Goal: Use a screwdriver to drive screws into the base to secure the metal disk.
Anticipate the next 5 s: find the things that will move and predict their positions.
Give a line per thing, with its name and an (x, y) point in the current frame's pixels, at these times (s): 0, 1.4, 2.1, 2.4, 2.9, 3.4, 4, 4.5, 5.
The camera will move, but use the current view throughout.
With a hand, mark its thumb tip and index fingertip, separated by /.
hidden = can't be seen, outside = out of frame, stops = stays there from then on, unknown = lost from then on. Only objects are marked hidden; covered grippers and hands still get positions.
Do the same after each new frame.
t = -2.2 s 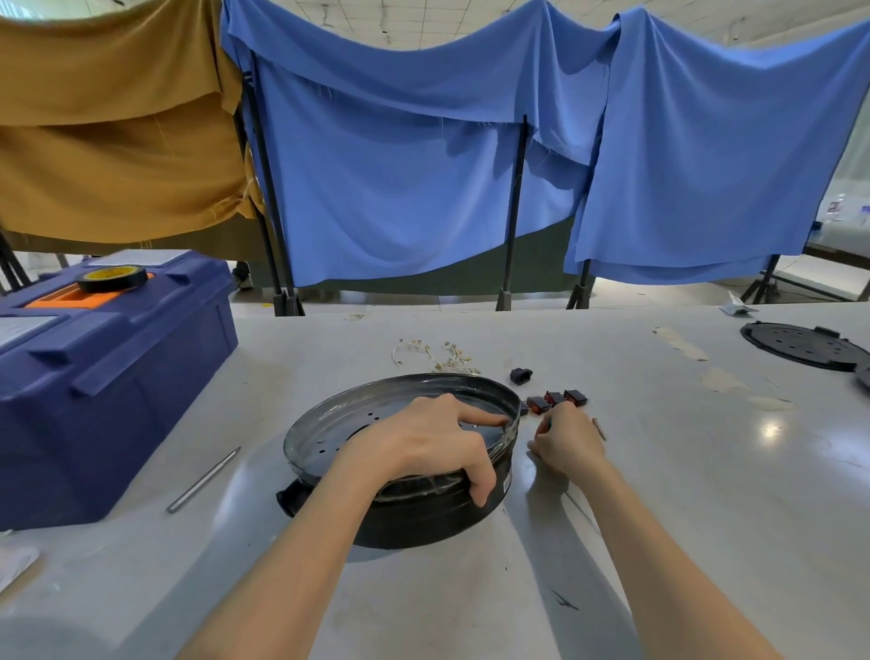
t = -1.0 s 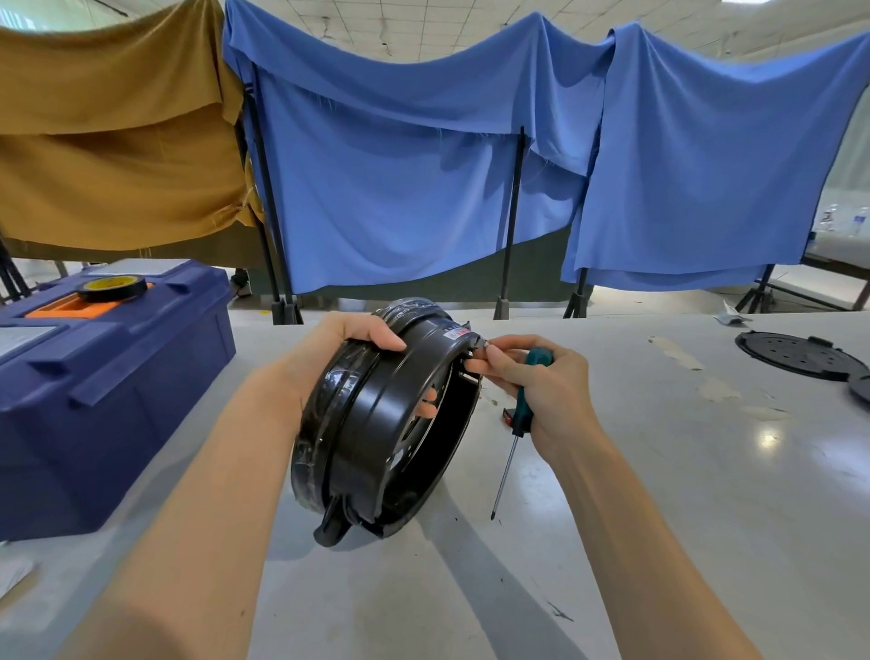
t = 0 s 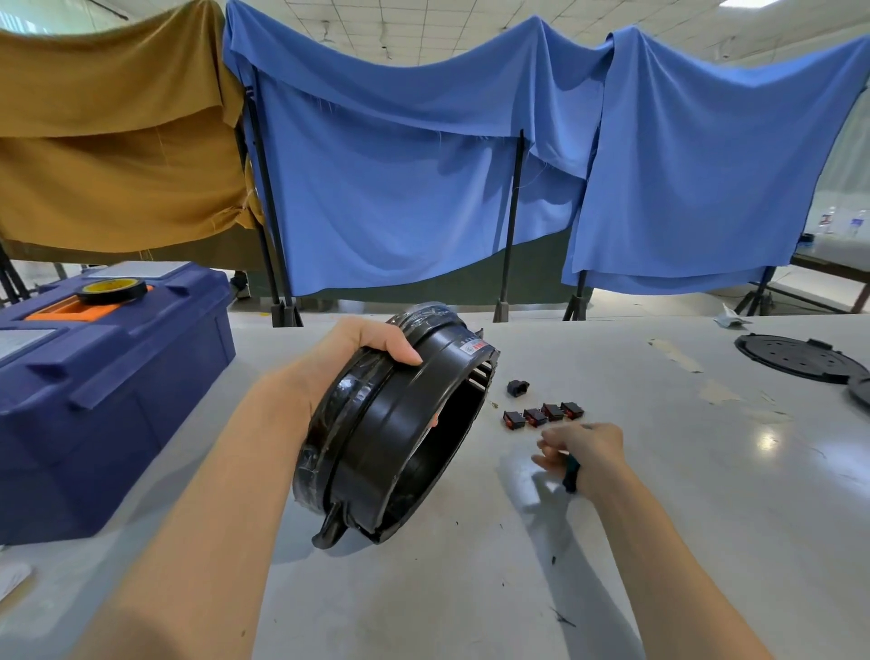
round black base with perforated metal disk: (397, 426) (408, 486) stops
teal-handled screwdriver: (570, 484) (563, 506) (582, 431) (561, 406) (549, 412) (521, 407) (502, 405) stops
left hand: (424, 393)/(418, 406) (491, 562)/(512, 455) (507, 475)/(508, 438) (503, 485)/(503, 461) (504, 485)/(503, 467) (523, 458)/(519, 415) (516, 404)/(521, 393) stops
right hand: (545, 447)/(548, 440) (510, 409)/(513, 450) (575, 327)/(563, 370) (592, 318)/(575, 351) (580, 332)/(561, 360) (521, 330)/(500, 350) (488, 349)/(481, 341) (487, 350)/(482, 338) (474, 361)/(481, 344)

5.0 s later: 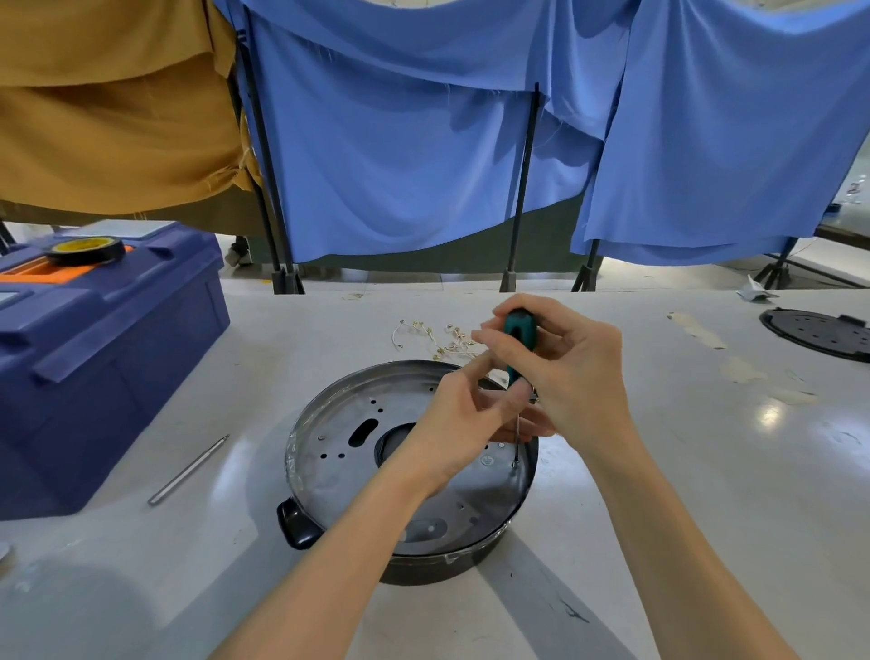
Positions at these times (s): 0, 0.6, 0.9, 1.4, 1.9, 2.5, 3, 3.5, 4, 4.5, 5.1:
teal-handled screwdriver: (518, 382) (515, 383) (519, 387) (519, 387) (515, 386) (527, 389) (527, 385) (523, 384) (536, 389) (533, 392) (535, 397)
left hand: (532, 380)/(537, 363) (528, 387)/(540, 363) (522, 388)/(541, 385) (519, 386)/(540, 378) (532, 387)/(544, 387) (518, 382)/(544, 382) (533, 391)/(553, 387) (532, 386)/(541, 376) (541, 397)/(549, 388) (531, 396)/(553, 396) (525, 394)/(551, 398)
right hand: (487, 335)/(495, 315) (481, 333)/(495, 316) (494, 313)/(482, 311) (504, 328)/(497, 318) (494, 324)/(481, 315) (522, 322)/(505, 307) (510, 317)/(513, 319) (501, 325)/(507, 320) (521, 339)/(524, 324) (530, 343)/(521, 319) (522, 343)/(515, 313)

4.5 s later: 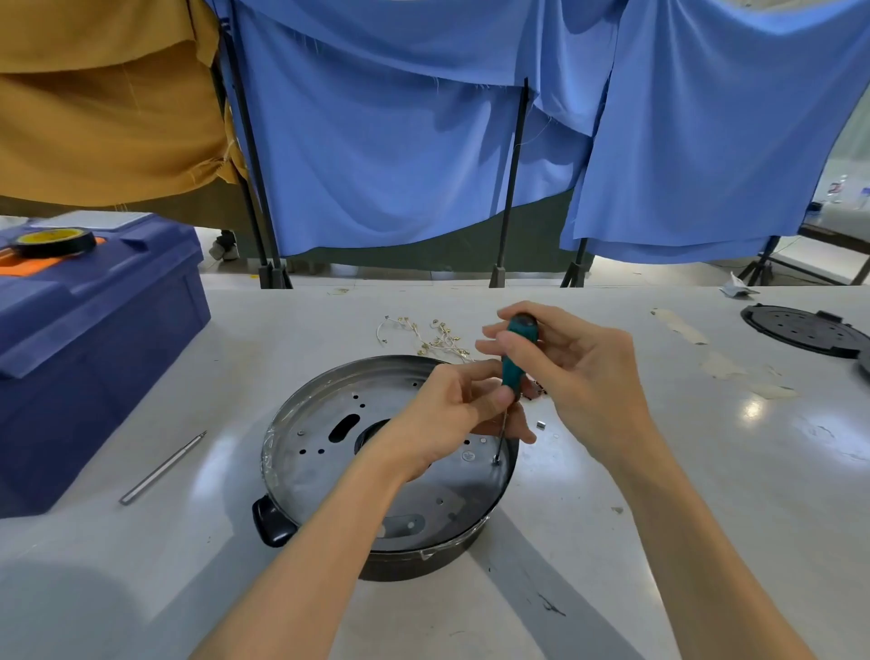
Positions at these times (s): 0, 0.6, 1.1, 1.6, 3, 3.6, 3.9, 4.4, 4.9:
teal-handled screwdriver: (511, 386) (513, 392) (518, 403) (512, 390) (505, 383) (505, 386) (504, 385) (499, 382) (513, 390)
left hand: (510, 390)/(532, 391) (504, 389)/(530, 393) (513, 405)/(534, 394) (519, 409)/(520, 396) (511, 392)/(527, 386) (503, 395)/(524, 392) (517, 397)/(523, 383) (513, 392)/(527, 381) (515, 405)/(541, 383)
right hand: (506, 337)/(499, 313) (499, 337)/(493, 306) (510, 319)/(524, 351) (481, 322)/(519, 339) (501, 350)/(492, 319) (493, 334)/(491, 306) (478, 333)/(494, 334) (487, 338)/(490, 307) (487, 308)/(468, 329)

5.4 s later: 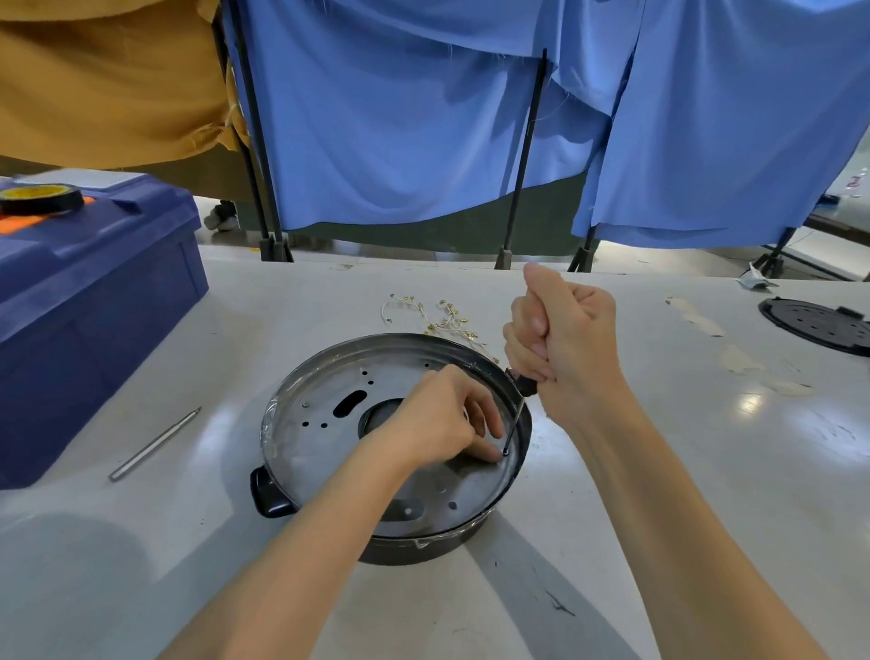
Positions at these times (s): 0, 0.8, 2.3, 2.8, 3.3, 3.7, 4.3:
teal-handled screwdriver: (526, 386) (503, 366) (518, 373) (535, 372) (520, 366) (538, 368) (529, 360)
left hand: (502, 462)/(496, 442) (511, 435)/(510, 435) (536, 387)/(552, 361) (546, 399)/(555, 387) (526, 388)/(536, 376) (532, 374)/(554, 376) (532, 365)/(544, 370)
right hand: (526, 273)/(547, 338) (519, 289)/(485, 272) (499, 328)/(529, 304) (493, 317)/(532, 332) (501, 314)/(523, 286) (507, 312)/(533, 291) (517, 309)/(521, 290)

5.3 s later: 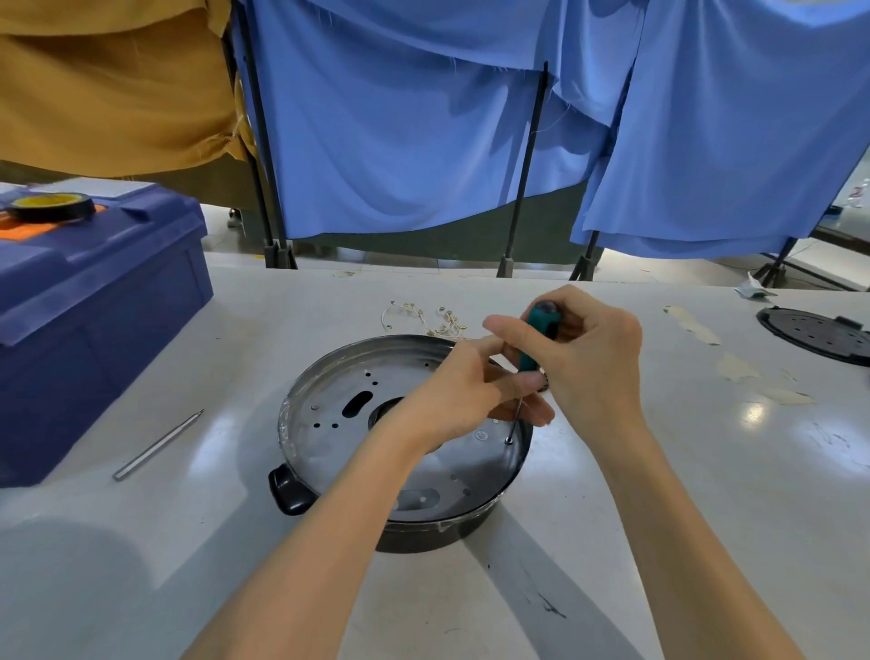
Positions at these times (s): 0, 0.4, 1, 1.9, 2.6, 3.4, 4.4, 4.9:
round black base with perforated metal disk: (405, 441) (405, 441) (405, 441) (405, 441) (405, 441) (405, 441) (370, 485) (374, 483)
teal-handled screwdriver: (527, 369) (524, 367) (537, 371) (528, 363) (529, 368) (541, 377) (522, 403) (509, 399)
small silver screw: (508, 442) (509, 442) (512, 445) (514, 444) (517, 447) (517, 447) (493, 482) hidden
left hand: (537, 375)/(536, 371) (539, 373)/(530, 367) (532, 378)/(547, 376) (528, 364)/(546, 369) (525, 378)/(550, 378) (515, 448)/(514, 411) (511, 467)/(505, 450) (510, 456)/(504, 459)
right hand: (494, 310)/(515, 313) (507, 305)/(527, 307) (519, 300)/(566, 314) (510, 307)/(523, 301) (497, 310)/(525, 311) (516, 311)/(538, 317) (483, 323)/(534, 351) (496, 341)/(499, 324)

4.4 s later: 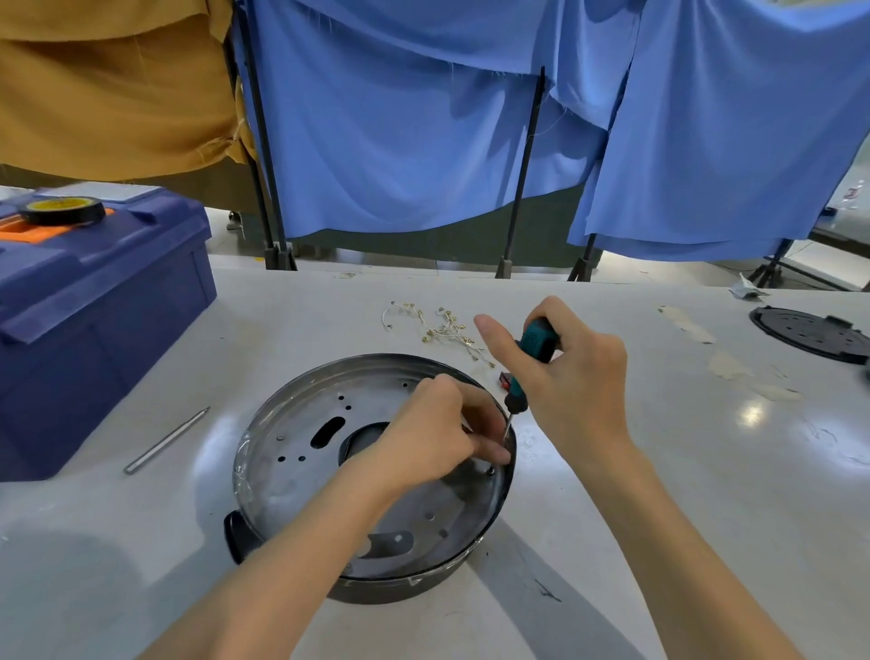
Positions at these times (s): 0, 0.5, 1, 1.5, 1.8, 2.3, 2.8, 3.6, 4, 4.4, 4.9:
teal-handled screwdriver: (518, 396) (506, 392) (507, 393) (515, 397) (502, 395) (506, 395) (505, 394) (505, 395) (512, 389) (494, 384) (505, 389)
left hand: (508, 459)/(502, 442) (507, 449)/(501, 450) (504, 446)/(499, 445) (516, 449)/(514, 439) (504, 435)/(500, 432) (503, 430)/(500, 430) (499, 430)/(504, 427) (512, 444)/(506, 439) (516, 442)/(517, 435) (503, 448)/(497, 447) (500, 456)/(496, 448)
right hand: (481, 320)/(529, 347) (493, 337)/(496, 321) (482, 331)/(489, 324) (487, 338)/(510, 331) (486, 328)/(470, 315) (490, 335)/(477, 304) (494, 338)/(485, 305) (458, 344)/(505, 352) (486, 335)/(517, 313) (490, 333)/(482, 294) (484, 336)/(480, 314)

